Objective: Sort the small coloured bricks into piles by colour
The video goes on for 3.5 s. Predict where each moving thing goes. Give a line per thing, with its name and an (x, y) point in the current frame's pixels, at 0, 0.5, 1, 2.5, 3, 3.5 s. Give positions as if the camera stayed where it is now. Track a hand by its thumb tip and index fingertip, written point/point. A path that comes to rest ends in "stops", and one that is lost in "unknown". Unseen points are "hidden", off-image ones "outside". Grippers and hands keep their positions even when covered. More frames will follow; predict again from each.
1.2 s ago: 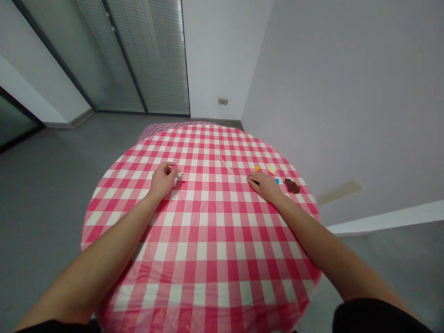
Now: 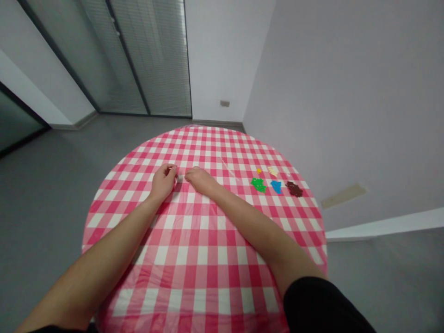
left hand: (175, 167)/(177, 169) (174, 167)/(177, 169) (174, 167)/(176, 168) (186, 228)/(189, 208) (186, 227)/(189, 208) unknown
right hand: (189, 179)/(187, 183) (228, 171)/(227, 175) (243, 171)/(242, 174) (243, 228)/(240, 208) (243, 228)/(241, 208) unknown

